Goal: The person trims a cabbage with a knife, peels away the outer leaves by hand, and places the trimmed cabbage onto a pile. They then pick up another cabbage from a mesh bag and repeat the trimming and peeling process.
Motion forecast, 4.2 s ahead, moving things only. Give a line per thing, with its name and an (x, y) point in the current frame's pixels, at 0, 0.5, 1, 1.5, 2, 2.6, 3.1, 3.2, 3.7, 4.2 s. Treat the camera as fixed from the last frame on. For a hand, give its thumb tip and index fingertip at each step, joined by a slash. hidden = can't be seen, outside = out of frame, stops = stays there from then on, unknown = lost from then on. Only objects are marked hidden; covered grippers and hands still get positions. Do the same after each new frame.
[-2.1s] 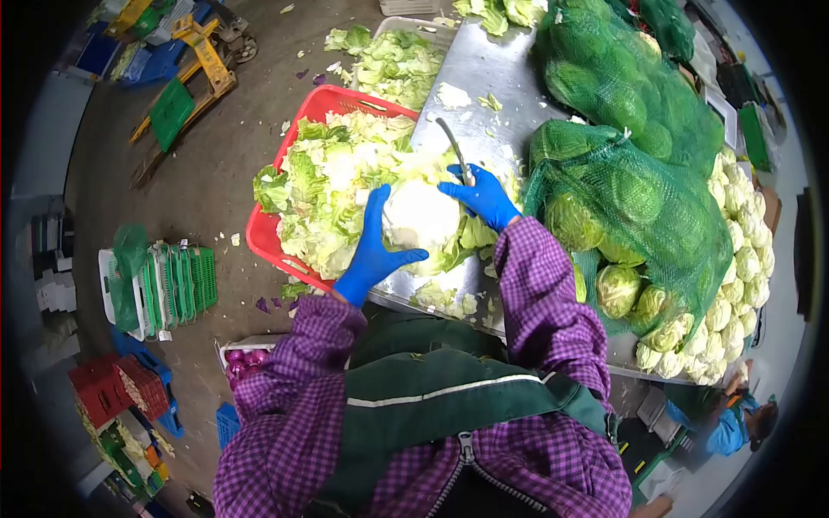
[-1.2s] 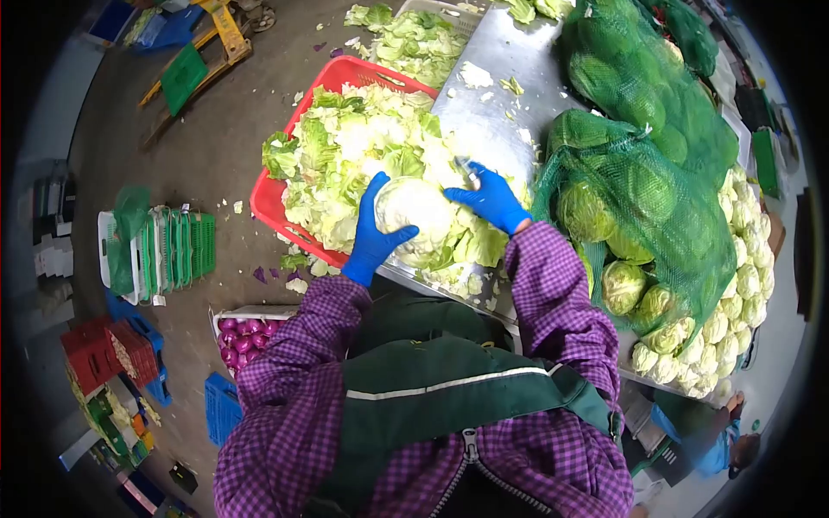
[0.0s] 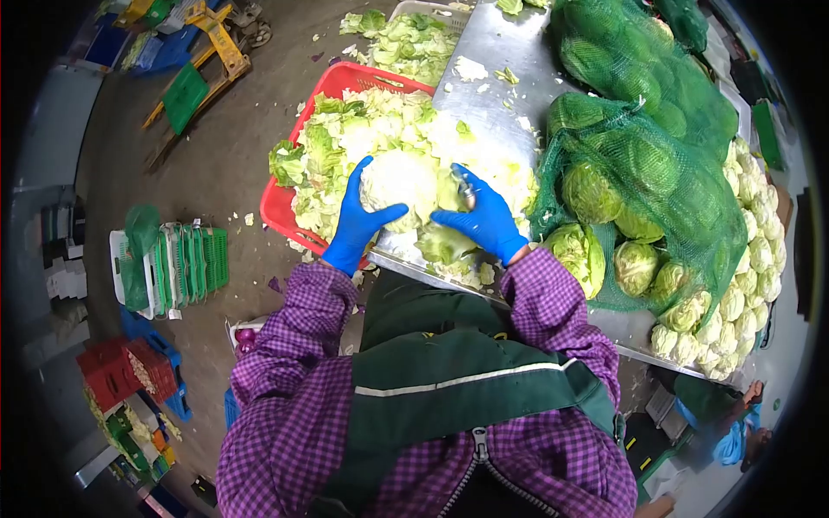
curved knife with wooden handle: (462, 185) (445, 180) (435, 170) (464, 143) (498, 195) (471, 124) (465, 163) (470, 163) (468, 166) (487, 192)
pale cabbage head: (398, 189) (395, 186) (381, 181) (365, 173) (327, 172) (358, 190) (428, 177) (430, 169) (459, 150) (457, 156)
heap of loose cabbage leaves: (479, 175) (479, 175) (479, 175) (479, 175) (441, 187) (348, 140) stops
left hand: (409, 215)/(375, 161) (399, 199)/(371, 160) (385, 208)/(349, 154) (331, 195)/(341, 173) (278, 191)/(327, 156) (306, 201)/(359, 174) (415, 229)/(394, 187) (429, 208)/(397, 150) (463, 184)/(435, 115) (465, 189)/(427, 124)
right hand: (439, 212)/(457, 170) (426, 196)/(442, 168) (408, 187)/(430, 152) (437, 174)/(454, 155) (478, 223)/(504, 188) (452, 156)/(456, 144) (459, 191)/(468, 168) (464, 192)/(474, 165) (477, 201)/(482, 190) (482, 204)/(490, 196)

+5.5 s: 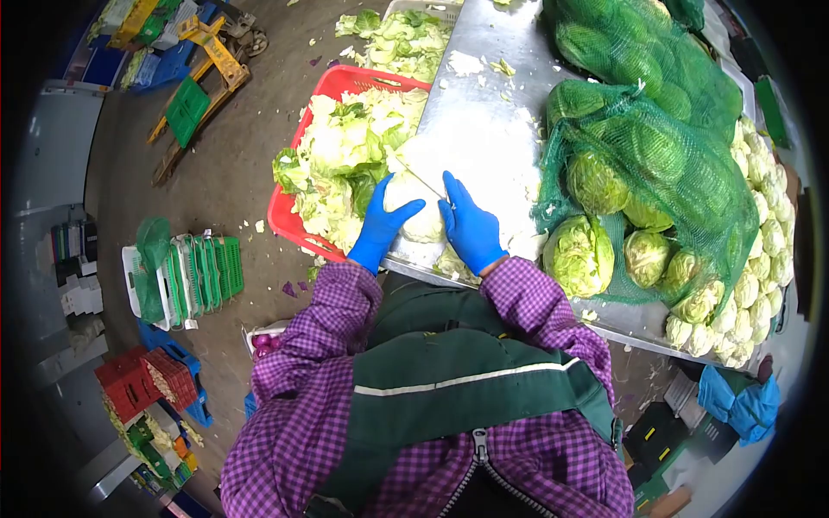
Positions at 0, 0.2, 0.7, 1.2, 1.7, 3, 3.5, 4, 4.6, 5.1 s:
curved knife with wooden handle: (434, 192) (466, 159) (501, 167) (441, 192) (439, 180) (511, 142) (443, 179) (460, 169) (511, 142) (463, 137)
pale cabbage head: (417, 203) (429, 204) (409, 203) (421, 196) (424, 189) (429, 212) (408, 207) (403, 208) (390, 191) (394, 192)
left hand: (420, 205)/(396, 175) (425, 204)/(403, 171) (410, 217)/(377, 177) (433, 217)/(395, 167) (443, 214)/(403, 165) (415, 240)/(413, 177) (422, 227)/(376, 180) (406, 219)/(372, 177) (350, 197)/(375, 177) (346, 193)/(378, 176)
right hand: (441, 207)/(449, 173) (468, 177)/(472, 167) (485, 175)/(504, 147) (456, 210)/(457, 175) (446, 197)/(453, 168) (486, 168)/(495, 163) (433, 213)/(441, 190) (446, 201)/(454, 190) (486, 175)/(491, 177) (444, 171)/(445, 167)

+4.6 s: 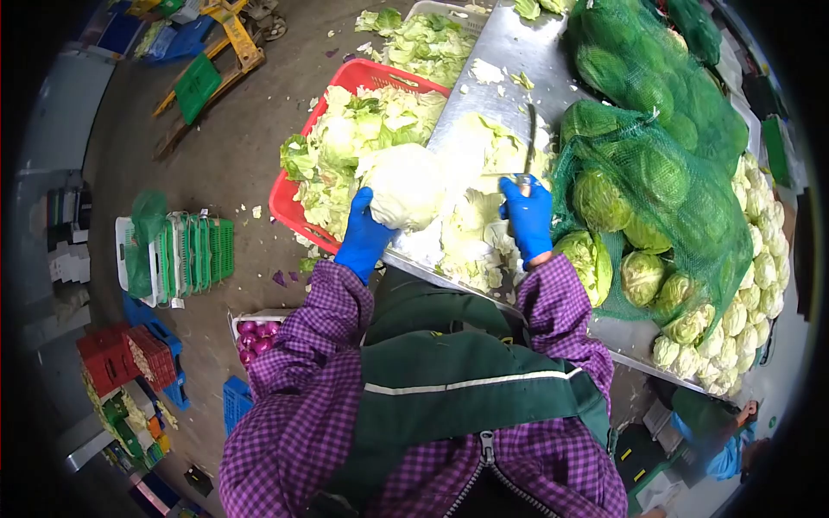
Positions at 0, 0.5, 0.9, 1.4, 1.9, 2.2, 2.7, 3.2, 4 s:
curved knife with wooden handle: (528, 153) (485, 142) (476, 161) (469, 167) (547, 178) (521, 186) (517, 167) (564, 155) (515, 145)
pale cabbage head: (404, 186) (409, 188) (416, 191) (435, 202) (444, 206) (453, 196) (445, 200) (441, 189) (451, 190)
left hand: (364, 188)/(389, 171) (362, 183)/(394, 170) (358, 183)/(405, 166) (391, 175)/(431, 179) (391, 185)/(427, 175) (420, 199)/(428, 173) (454, 236)/(416, 160) (445, 232)/(403, 150) (458, 243)/(427, 152)
right hand: (501, 182)/(505, 184) (464, 172)/(464, 168) (468, 198)/(465, 183) (471, 195)/(474, 151) (523, 189)/(548, 162) (500, 204)/(500, 176) (478, 209)/(499, 183) (536, 186)/(539, 177) (492, 188)/(495, 185)

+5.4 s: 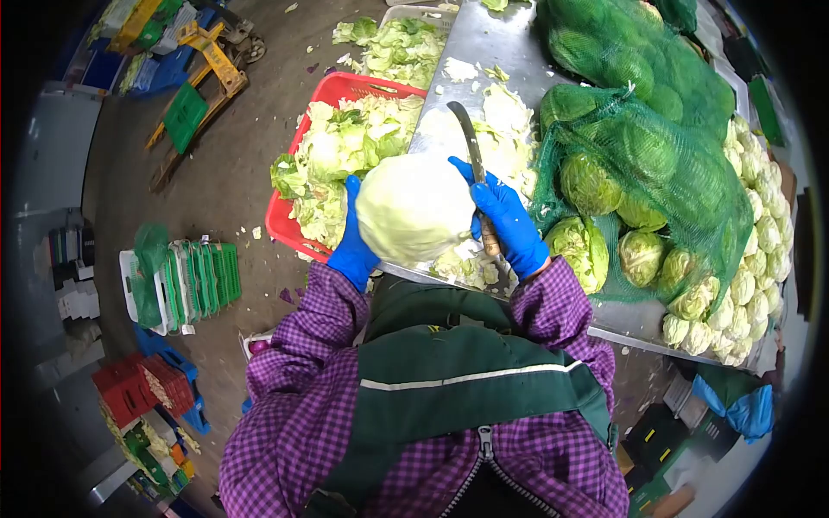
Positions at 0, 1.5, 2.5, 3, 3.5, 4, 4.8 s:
curved knife with wooden handle: (478, 171) (503, 178) (714, 353) (687, 373) (712, 333) (640, 277) (499, 231)
pale cabbage head: (414, 208) (449, 173) (729, 289) (743, 286) (741, 287) (741, 287) hidden
green leafy cabbage head: (576, 255) (576, 255) (576, 255) (576, 255) (576, 255) (563, 246) (445, 215)
left hand: (348, 180)/(401, 170) (363, 170)/(407, 159) (733, 298)/(725, 269) (738, 302)/(754, 269) (758, 216)/(756, 189) (581, 264)/(550, 220) (452, 226)/(417, 181)
right hand: (468, 191)/(457, 168) (504, 178)/(476, 179) (721, 348)/(724, 324) (689, 370)/(689, 355) (708, 334)/(706, 317) (630, 304)/(635, 278) (485, 243)/(493, 213)

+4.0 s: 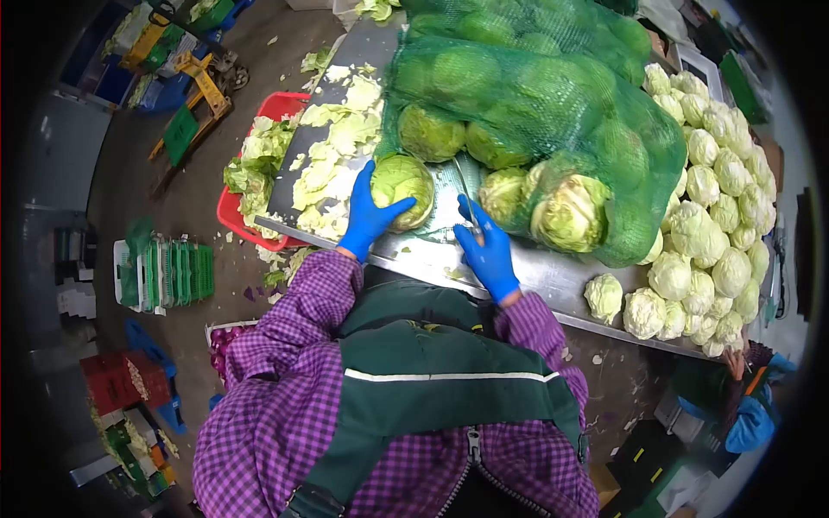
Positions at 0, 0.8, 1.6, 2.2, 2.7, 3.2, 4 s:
curved knife with wooden handle: (466, 197) (314, 172) (327, 160) (321, 113) (308, 131) (358, 129) (320, 127)
green leafy cabbage head: (402, 192) (295, 173) (309, 160) (295, 169) (297, 152) (310, 149) (310, 157)
left hand: (409, 200)/(368, 162) (283, 173)/(266, 146) (298, 135)/(290, 129) (266, 151)/(272, 139) (270, 150)/(270, 142) (285, 141)/(277, 139) (286, 153)/(287, 123)
right hand: (458, 229)/(465, 201) (302, 181)/(313, 160) (331, 174)/(336, 173) (312, 124)/(320, 135) (306, 148)/(316, 145) (354, 140)/(362, 137) (318, 129)/(323, 116)

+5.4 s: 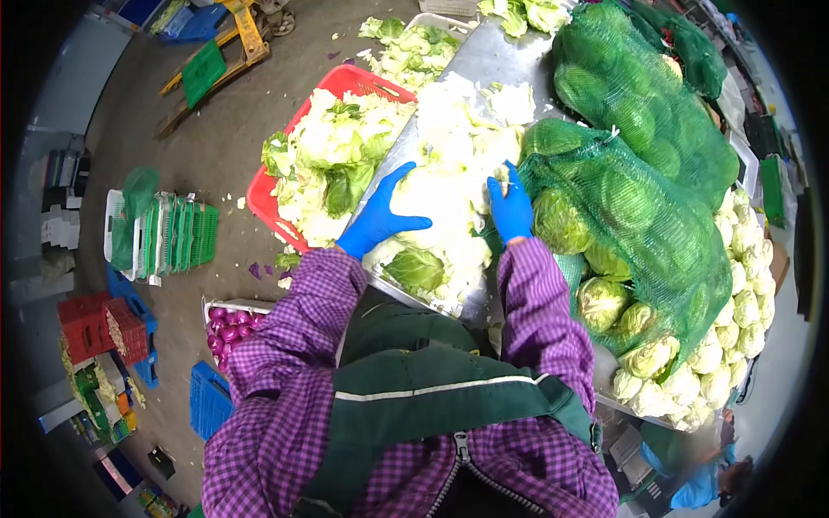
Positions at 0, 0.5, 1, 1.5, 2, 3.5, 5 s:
curved knife with wooden handle: (501, 175) (471, 157) (451, 183) (470, 177) (488, 200) (477, 171) (501, 167)
green leafy cabbage head: (429, 203) (422, 205) (433, 197) (433, 209) (437, 203) hidden (410, 216)
left hand: (426, 223)/(414, 167) (438, 233)/(379, 187) (440, 232)/(415, 159) (412, 230)/(420, 160) (443, 237)/(403, 175) unknown
right hand: (484, 183)/(502, 163) (456, 189)/(465, 184) (460, 196)/(465, 161) (455, 190)/(466, 162) (480, 209)/(488, 174) (465, 188)/(470, 181) (483, 185)/(499, 174)

